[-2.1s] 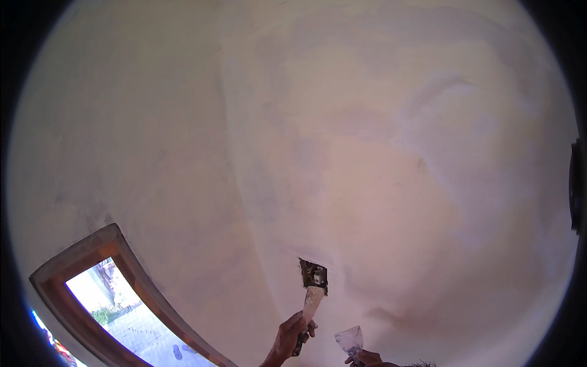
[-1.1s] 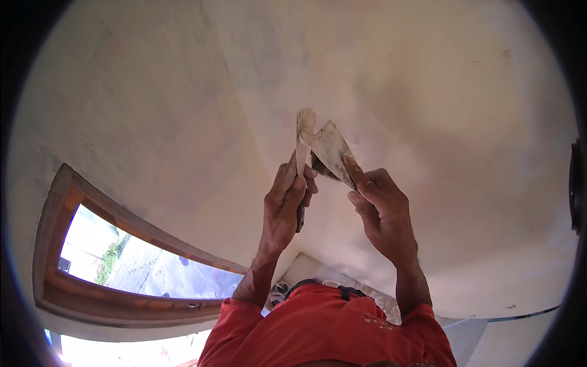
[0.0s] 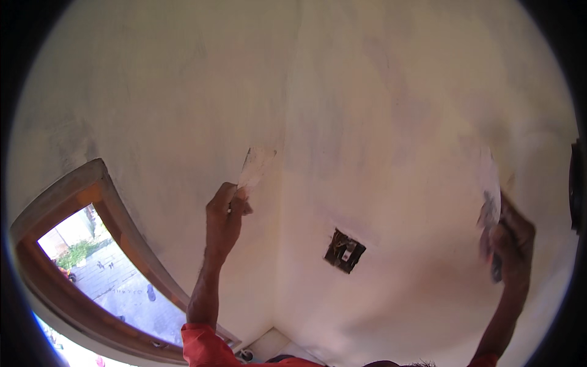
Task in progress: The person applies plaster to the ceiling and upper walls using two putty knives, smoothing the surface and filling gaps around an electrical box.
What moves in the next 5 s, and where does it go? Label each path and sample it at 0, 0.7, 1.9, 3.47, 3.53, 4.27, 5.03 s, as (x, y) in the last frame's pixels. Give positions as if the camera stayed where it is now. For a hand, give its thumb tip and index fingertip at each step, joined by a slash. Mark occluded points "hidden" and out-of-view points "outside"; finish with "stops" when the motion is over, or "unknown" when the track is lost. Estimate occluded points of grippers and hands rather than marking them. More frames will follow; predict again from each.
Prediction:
narrow putty knife: (246, 186) (222, 189) (225, 188) stops
wide putty knife with black handle: (490, 217) (464, 22) outside (449, 36) (452, 19) (428, 18) outside
left hand: (238, 192)/(243, 197) (215, 195)/(214, 194) stops
right hand: (495, 223)/(482, 189) (472, 33)/(452, 4) outside (435, 39)/(436, 20) (433, 13)/outside (417, 25)/outside outside

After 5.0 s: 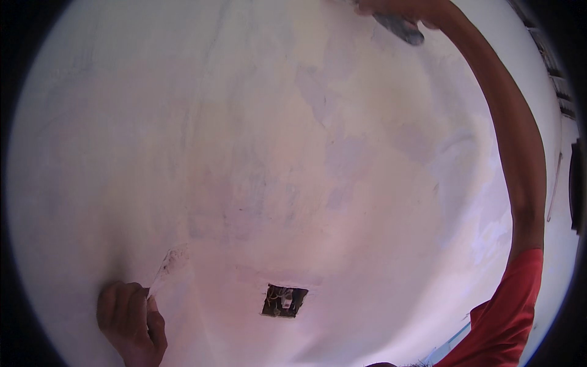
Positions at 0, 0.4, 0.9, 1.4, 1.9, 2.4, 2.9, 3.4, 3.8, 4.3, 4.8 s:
narrow putty knife: (154, 287) (149, 288) (146, 282) (146, 283) (150, 283) (150, 281) (142, 288) (151, 285) (149, 286) (149, 282) (153, 271)
wide putty knife with black handle: (381, 13) (378, 112) (396, 19) (382, 133) (370, 106) (393, 95) (356, 140) (342, 112) (382, 154) (346, 107) (345, 264)
left hand: (147, 304)/(139, 296) (145, 298)/(137, 296) (142, 294)/(134, 290) (141, 296)/(132, 290) (143, 293)/(135, 289) (143, 295)/(136, 289) (139, 297)/(132, 292) (144, 296)/(138, 289) (144, 297)/(137, 290) (143, 293)/(135, 288) (160, 288)/(155, 278)
right hand: (359, 10)/(381, 20) (375, 119)/(370, 89) outside/(376, 1) (378, 139)/(370, 104) (383, 127)/(353, 105) (389, 106)/(369, 74) (362, 153)/(347, 119) (359, 130)/(321, 108) (392, 168)/(369, 144) (340, 115)/(332, 81) (371, 280)/(350, 259)

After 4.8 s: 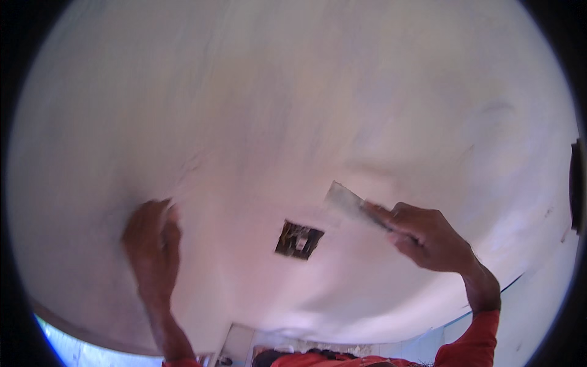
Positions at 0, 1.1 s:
wide putty knife with black handle: (371, 214) (433, 101)
right hand: (394, 238)/(377, 210) (425, 111)/(411, 70)

